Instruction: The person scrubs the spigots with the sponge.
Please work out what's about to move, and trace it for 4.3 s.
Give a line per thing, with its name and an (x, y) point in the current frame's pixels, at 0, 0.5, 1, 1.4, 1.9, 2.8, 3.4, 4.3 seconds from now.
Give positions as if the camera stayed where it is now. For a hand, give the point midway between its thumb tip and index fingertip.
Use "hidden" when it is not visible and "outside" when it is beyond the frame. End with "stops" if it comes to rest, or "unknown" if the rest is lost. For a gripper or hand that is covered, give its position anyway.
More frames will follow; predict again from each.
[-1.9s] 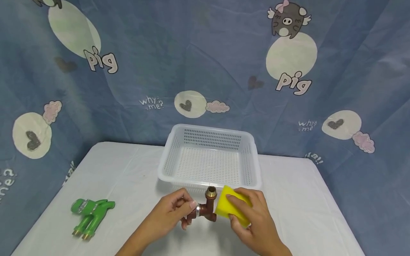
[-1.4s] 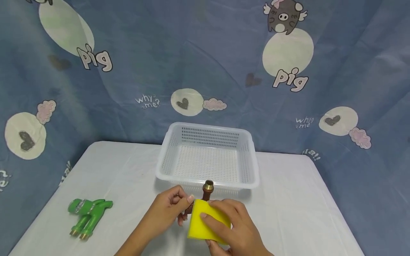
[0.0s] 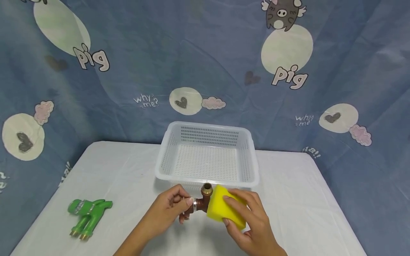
brown spigot: (202, 203) (203, 210) (209, 211) (203, 208) (204, 209) (206, 210) (204, 206) (207, 206)
yellow sponge: (225, 206) (232, 199) (230, 200) (224, 210) (226, 209) (229, 210) (226, 219) (230, 209)
right hand: (218, 208) (225, 199) (221, 203) (216, 216) (218, 214) (220, 215) (221, 220) (222, 213)

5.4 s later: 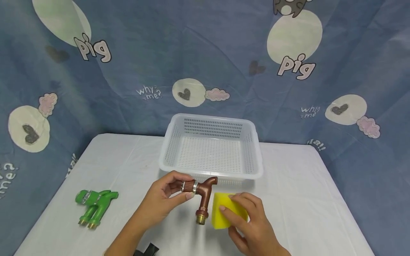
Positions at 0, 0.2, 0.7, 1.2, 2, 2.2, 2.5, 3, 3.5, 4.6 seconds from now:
yellow sponge: (229, 210) (233, 202) (226, 197) (223, 196) (227, 181) (234, 179) (222, 188) (230, 189) (232, 192) (217, 212)
left hand: (188, 187) (189, 189) (193, 193) (193, 192) (196, 194) (195, 193) stops
right hand: (221, 214) (225, 206) (216, 204) (215, 201) (218, 183) (223, 180) (214, 189) (220, 190) (221, 195) (208, 211)

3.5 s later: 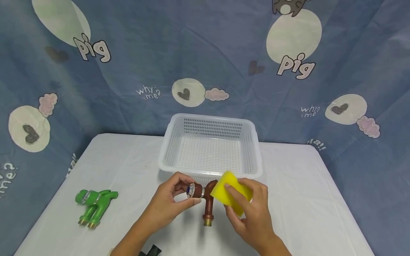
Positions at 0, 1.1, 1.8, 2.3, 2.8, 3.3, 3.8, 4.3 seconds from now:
yellow sponge: (231, 192) (216, 211) (221, 199) (230, 195) (218, 213) (217, 213) (235, 197) (241, 191)
left hand: (191, 191) (192, 191) (193, 190) (194, 186) (192, 185) (193, 188) (196, 196) (202, 203)
right hand: (220, 195) (207, 211) (215, 200) (222, 199) (213, 216) (210, 217) (229, 201) (231, 193)

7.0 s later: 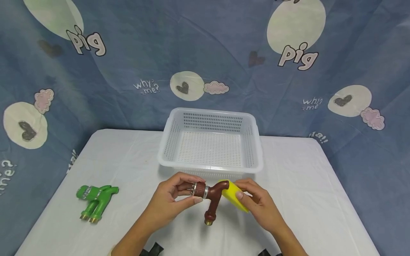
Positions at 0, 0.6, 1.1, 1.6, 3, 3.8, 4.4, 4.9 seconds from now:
brown spigot: (213, 195) (209, 188) (209, 188) (207, 186) (206, 183) (203, 177) (203, 178) (208, 183)
yellow sponge: (235, 196) (231, 200) (229, 210) (229, 198) (223, 197) (215, 202) (207, 209) (229, 192)
left hand: (195, 190) (189, 184) (190, 184) (189, 183) stops
right hand: (226, 191) (225, 196) (223, 206) (221, 202) (215, 202) (206, 206) (199, 211) (222, 192)

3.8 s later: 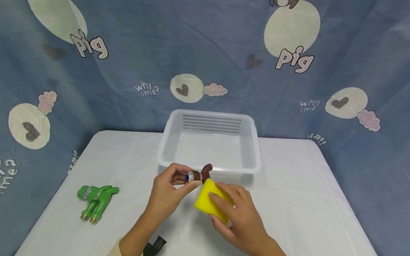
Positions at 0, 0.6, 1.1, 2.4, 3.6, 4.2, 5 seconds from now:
brown spigot: (202, 176) (202, 176) (207, 181) (227, 146) (236, 154) stops
yellow sponge: (213, 201) (205, 208) (228, 191) (245, 211) stops
left hand: (190, 177) (191, 178) (189, 179) (208, 143) (222, 153) (221, 155) (217, 144)
right hand: (205, 205) (198, 209) (220, 191) (241, 204) (239, 208) stops

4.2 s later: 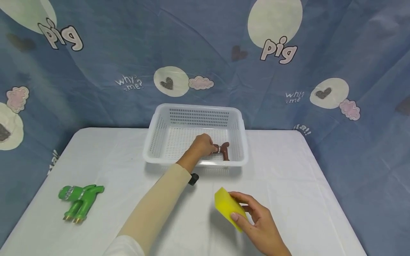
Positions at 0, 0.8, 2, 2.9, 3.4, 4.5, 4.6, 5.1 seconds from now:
yellow sponge: (229, 208) (231, 207) (227, 208) (227, 207) (225, 206) (209, 202) (202, 205) (194, 209)
green spigot: (88, 196) (88, 196) (88, 196) (88, 197) (102, 189) (182, 198) (179, 199) (178, 197)
left hand: (209, 149) (204, 138) (94, 177) (76, 194) (92, 189) (175, 199) (179, 200) (183, 202)
right hand: (225, 202) (226, 202) (222, 204) (222, 203) (220, 202) (204, 206) (198, 211) (188, 217)

